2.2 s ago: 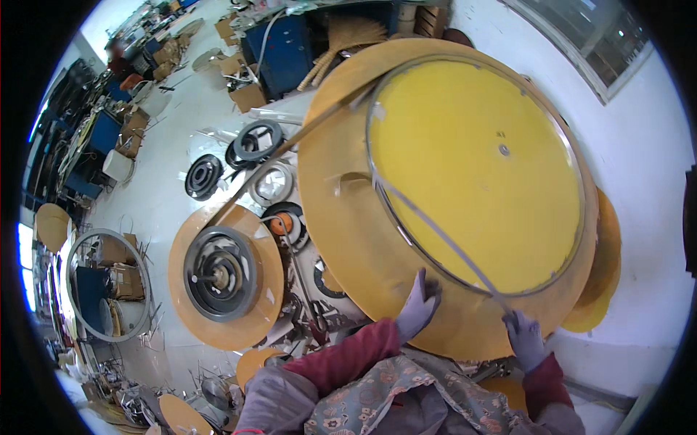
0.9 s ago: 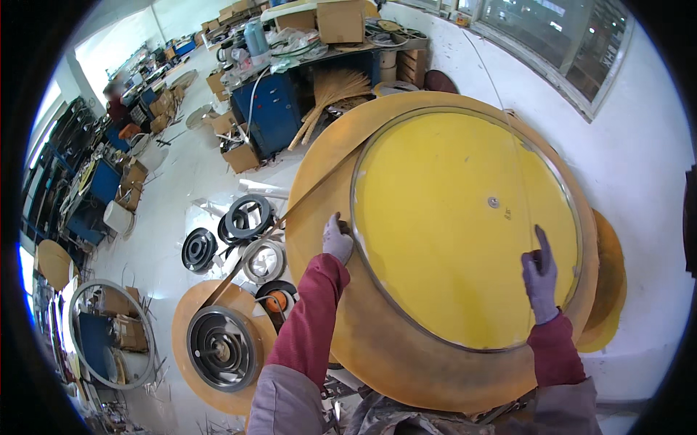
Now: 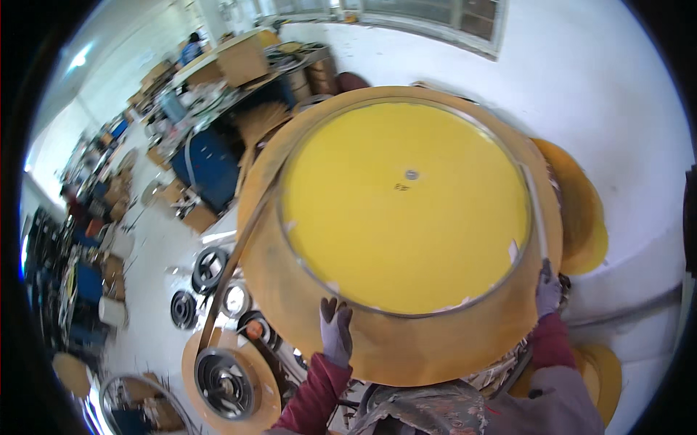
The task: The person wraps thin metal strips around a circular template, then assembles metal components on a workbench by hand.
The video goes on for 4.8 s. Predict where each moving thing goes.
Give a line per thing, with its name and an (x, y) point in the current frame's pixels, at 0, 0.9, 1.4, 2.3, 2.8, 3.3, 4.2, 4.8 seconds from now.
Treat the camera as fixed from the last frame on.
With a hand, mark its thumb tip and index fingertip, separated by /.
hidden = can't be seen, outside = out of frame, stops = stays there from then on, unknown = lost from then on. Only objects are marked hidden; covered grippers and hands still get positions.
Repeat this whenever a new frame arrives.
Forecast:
flat metal strip with hooked end: (538, 212) (532, 197) (305, 336) (306, 411) outside outside (365, 301) (381, 268)
large turntable with yellow circular template: (412, 174) (397, 193) stops
left hand: (346, 313)/(327, 298) (373, 403)/(366, 387) outside outside outside outside outside outside
right hand: (541, 273)/(544, 261) (548, 260)/(549, 248) (430, 355)/(412, 343) (411, 412)/(398, 405) outside/(386, 430) outside (454, 363)/(448, 345) (461, 338)/(453, 318)

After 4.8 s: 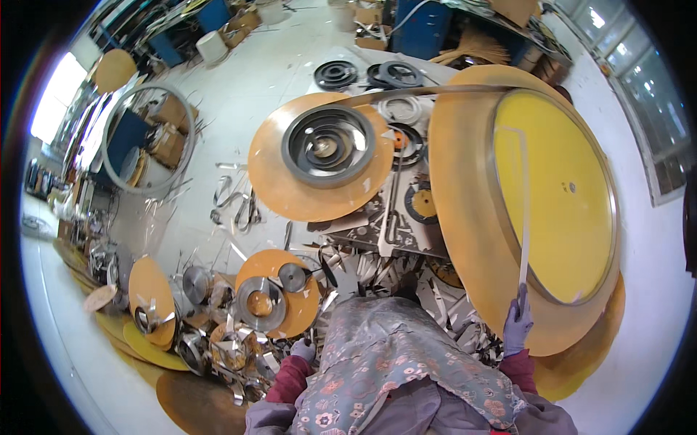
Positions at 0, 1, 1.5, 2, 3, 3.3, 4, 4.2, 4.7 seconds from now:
flat metal strip with hooked end: (527, 207) (377, 222) (308, 284) (314, 310) (415, 271) (423, 268) (366, 323) (346, 345) (355, 368)
left hand: (314, 344)/(310, 343) (335, 380)/(327, 379) (317, 401)/(308, 400) (298, 389)/(289, 387) (425, 274)/(441, 255) (423, 265)/(430, 241) (405, 358)/(390, 347) (401, 355)/(386, 347) (392, 360)/(378, 354)
right hand: (512, 305)/(524, 286) (460, 327)/(454, 316) (405, 342)/(399, 322) (417, 346)/(414, 329) (446, 362)/(456, 352) (451, 365)/(461, 355) (468, 367)/(460, 348) (443, 378)/(432, 361) (411, 381)/(409, 365)

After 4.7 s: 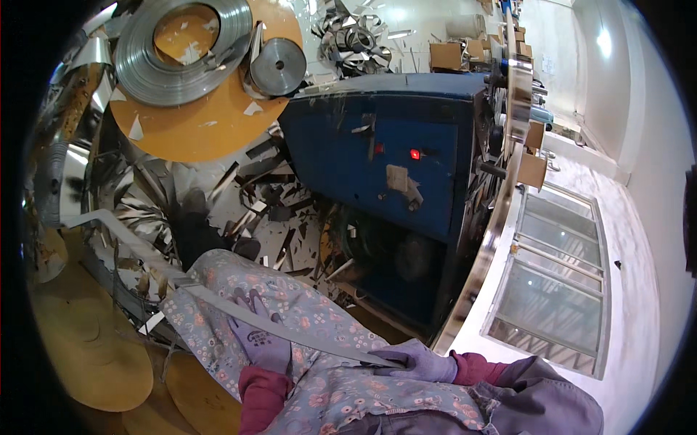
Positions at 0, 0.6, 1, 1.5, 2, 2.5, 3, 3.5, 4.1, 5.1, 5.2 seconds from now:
flat metal strip with hooked end: (223, 304) (353, 226) (476, 318) (436, 352) (434, 357) (430, 357) (432, 357) (433, 357) (462, 278) (475, 297) (478, 297)
large turntable with yellow circular template: (503, 217) (503, 217) (503, 217) (503, 217) (503, 217) (515, 287) (508, 287) (510, 286) (502, 283) (484, 277) (484, 277)
left hand: (274, 316)/(251, 293) (250, 304)/(231, 273) (257, 285)/(250, 237) (432, 290)/(449, 258) (449, 282)/(467, 255) (455, 250)/(471, 225) (456, 256)/(472, 233) (455, 265)/(470, 240) (458, 244)/(472, 219) (448, 238)/(461, 218) (445, 247)/(459, 235)
right hand: (384, 375)/(369, 349) (434, 380)/(433, 351) (416, 382)/(426, 370) (383, 396)/(394, 388) (391, 394)/(397, 388) (384, 397)/(391, 391) (390, 391)/(396, 386) (394, 393)/(399, 388) (415, 356)/(422, 344) (435, 352)/(442, 347) (439, 351)/(447, 346)

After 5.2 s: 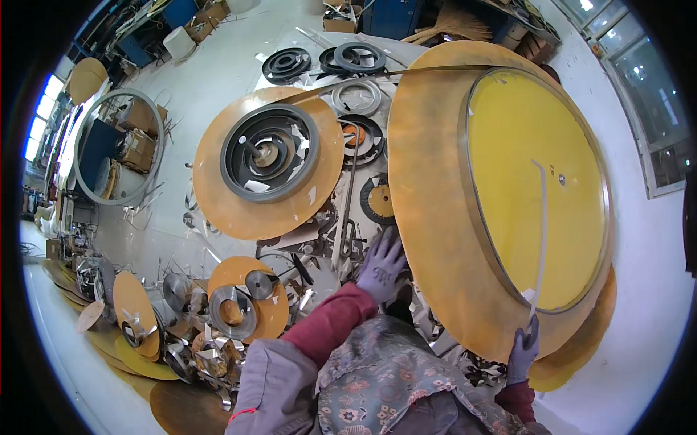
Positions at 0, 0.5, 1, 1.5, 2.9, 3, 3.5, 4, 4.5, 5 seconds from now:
flat metal strip with hooked end: (543, 237) (544, 215) (555, 198) (536, 186) hidden hidden (545, 230) (545, 230) (541, 198) (533, 214)
small coiled metal strip ring: hidden hidden hidden (250, 420) (249, 407) (246, 397) (417, 316) (441, 252) (438, 242) (437, 240)
left hand: (405, 272)/(411, 248) (409, 275)/(410, 251) (396, 264)/(397, 229) (451, 263)/(444, 231) (256, 416)/(259, 419) (251, 410)/(254, 412) (382, 309)/(373, 308) (414, 245)/(400, 245) (412, 229)/(395, 227) (349, 243)/(340, 220)
right hand: (521, 333)/(536, 319) (531, 318)/(544, 305) (551, 281)/(558, 269) (538, 261)/(541, 244) (280, 375)/(276, 367) (281, 376)/(273, 361) (441, 305)/(449, 287) (460, 251)/(469, 237) (533, 253)/(543, 241) (536, 281)/(539, 276)

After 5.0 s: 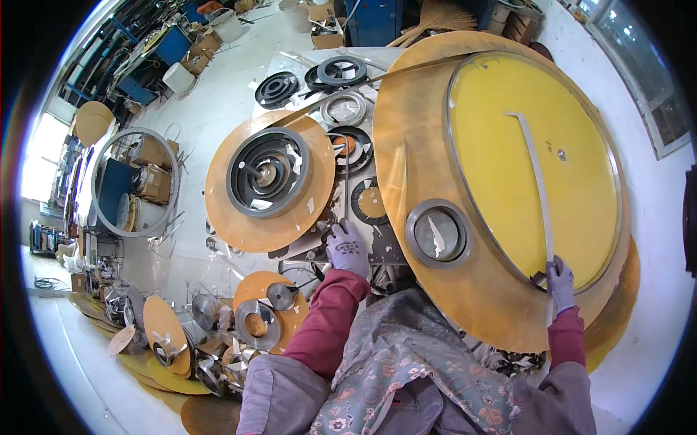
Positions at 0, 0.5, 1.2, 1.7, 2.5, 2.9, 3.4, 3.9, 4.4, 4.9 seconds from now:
flat metal strip with hooked end: (542, 196) (493, 222) (503, 322) (512, 264) (522, 123) (491, 104) (514, 54) (630, 235) (604, 318) (595, 284)
small coiled metal strip ring: (438, 233) (438, 233) (438, 233) (438, 227) (413, 169) (404, 123) (414, 173) (407, 174) (418, 183) (416, 184)
small gray metal disc: (437, 235) (437, 235) (437, 235) (437, 231) (412, 170) (403, 129) (412, 175) (405, 177) (415, 185) (412, 187)
metal rod with loop handle: (346, 194) (349, 189) (380, 245) (402, 276) (393, 209) (383, 160) (387, 210) (375, 212) (382, 219) (380, 222)
left hand: (357, 245)/(346, 224) (345, 234)/(339, 227) (356, 296)/(361, 286) (359, 330)/(366, 304) (376, 267)/(375, 240) (367, 210)/(363, 211) (362, 263)/(360, 261) (347, 261)/(348, 265) (350, 262)/(350, 265) (348, 270)/(349, 271)
right hand: (553, 265)/(555, 260) (549, 314)/(544, 313) (575, 386)/(575, 381) (543, 365)/(548, 353) (545, 221)/(550, 212) (516, 180)/(522, 172) (521, 99)/(522, 102) (592, 307)/(597, 303) (571, 347)/(566, 344) (558, 332)/(571, 324)

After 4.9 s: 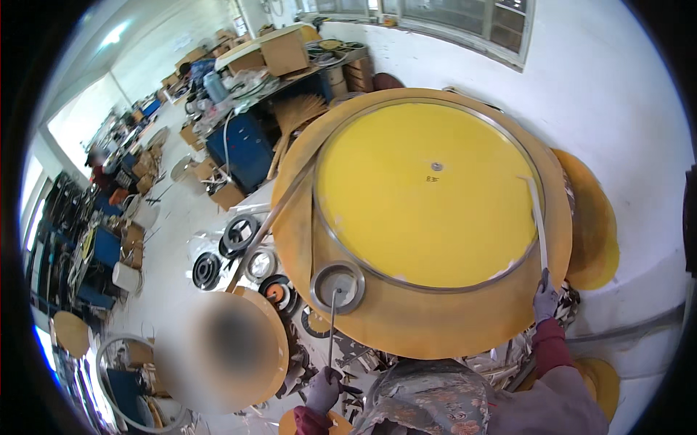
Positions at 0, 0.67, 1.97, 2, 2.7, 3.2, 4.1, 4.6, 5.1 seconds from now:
flat metal strip with hooked end: (540, 223) (549, 207) (337, 164) (338, 166) (348, 200) (241, 225) (197, 339) (303, 163) (351, 118)
small coiled metal strip ring: (338, 287) (329, 275) (347, 283) (347, 282) (343, 285) (359, 284) (348, 282) (343, 281) (338, 288)
small gray metal disc: (338, 290) (330, 277) (348, 286) (347, 285) (345, 288) (362, 287) (350, 285) (344, 284) (340, 289)
metal rod with loop handle: (331, 332) (328, 318) (349, 330) (349, 329) (350, 331) (365, 333) (356, 335) (348, 327) (344, 332)
left hand: (334, 378)/(336, 378) (331, 363)/(333, 363) (354, 376)/(352, 372) (354, 375)/(352, 372) (356, 376)/(353, 374) (370, 376)/(367, 375) (362, 366)/(359, 366) (354, 375)/(351, 374) (350, 380)/(350, 379)
right hand: (543, 283)/(549, 268) (546, 276)/(552, 264) (377, 192)/(377, 178) (379, 194)/(379, 180) (412, 222)/(402, 206) (321, 237)/(320, 227) (223, 293)/(213, 293) (355, 143)/(349, 137) (395, 123)/(396, 119)

